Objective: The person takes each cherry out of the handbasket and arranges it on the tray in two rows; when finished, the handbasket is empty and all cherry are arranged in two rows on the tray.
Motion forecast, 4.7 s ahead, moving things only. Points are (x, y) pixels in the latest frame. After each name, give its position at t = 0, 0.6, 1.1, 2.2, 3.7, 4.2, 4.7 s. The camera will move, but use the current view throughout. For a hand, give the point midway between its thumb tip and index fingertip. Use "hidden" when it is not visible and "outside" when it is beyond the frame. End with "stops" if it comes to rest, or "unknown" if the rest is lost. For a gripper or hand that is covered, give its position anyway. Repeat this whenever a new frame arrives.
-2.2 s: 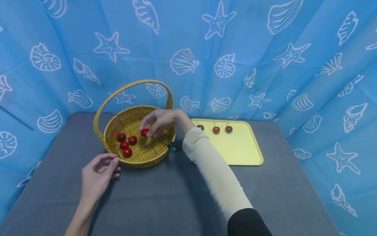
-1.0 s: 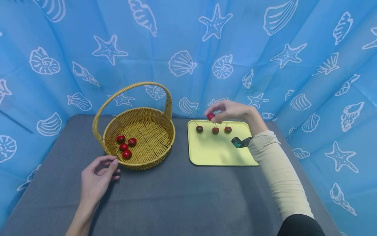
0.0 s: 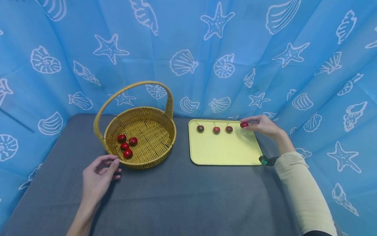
right hand: (246, 125) (244, 130) (244, 130) (224, 119) (153, 123) (140, 124) (133, 126)

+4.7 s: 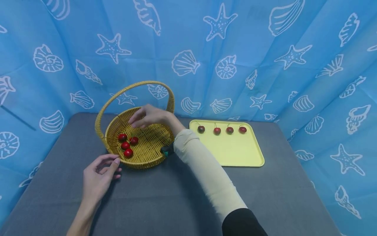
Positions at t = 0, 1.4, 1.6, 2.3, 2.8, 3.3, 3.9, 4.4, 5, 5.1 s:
red cherry: (134, 141) (133, 143) (135, 143) (141, 131) (158, 123) (184, 123) (200, 134) (202, 144) stops
right hand: (134, 125) (137, 143) (137, 144) (142, 133) (160, 125) (186, 126) (203, 137) (205, 146) stops

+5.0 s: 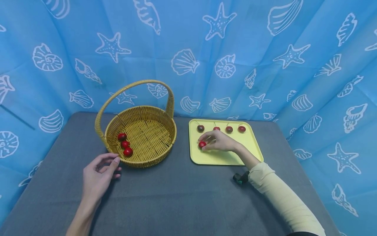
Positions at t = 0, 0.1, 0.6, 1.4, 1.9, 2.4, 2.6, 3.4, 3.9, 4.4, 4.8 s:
right hand: (205, 146) (205, 145) (208, 142) (192, 132) (169, 127) (146, 129) (140, 131) (130, 141) (132, 149) (133, 154) (132, 154)

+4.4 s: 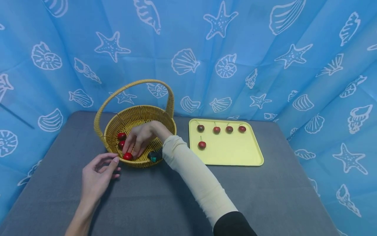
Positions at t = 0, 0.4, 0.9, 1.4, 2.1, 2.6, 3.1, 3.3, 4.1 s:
red cherry: (128, 156) (127, 154) (134, 142) (158, 129) (203, 125) (216, 135) (217, 144) stops
right hand: (132, 154) (131, 154) (138, 142) (161, 130) (207, 127) (219, 138) (220, 147) (220, 147) (224, 142)

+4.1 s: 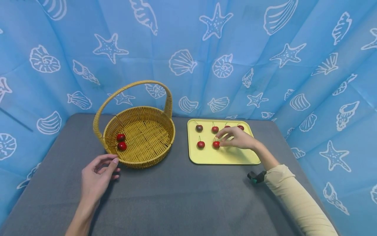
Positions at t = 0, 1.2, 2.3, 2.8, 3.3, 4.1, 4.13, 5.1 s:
red cherry: (122, 146) (122, 146) (122, 146) (122, 146) (122, 146) (120, 152) (120, 152) (133, 136)
right hand: (222, 142) (183, 130) (134, 130) (125, 132) (123, 137) (125, 151) (125, 151) (135, 137)

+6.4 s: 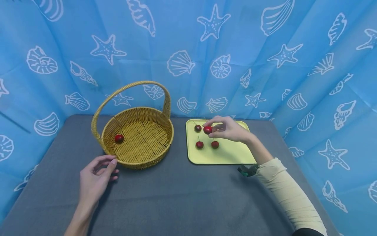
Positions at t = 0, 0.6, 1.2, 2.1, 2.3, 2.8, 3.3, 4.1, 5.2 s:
red cherry: (208, 130) (226, 141) stops
right hand: (210, 132) (228, 143) (229, 145) (226, 136) (220, 134) (200, 130) (174, 129) (138, 125) (120, 134)

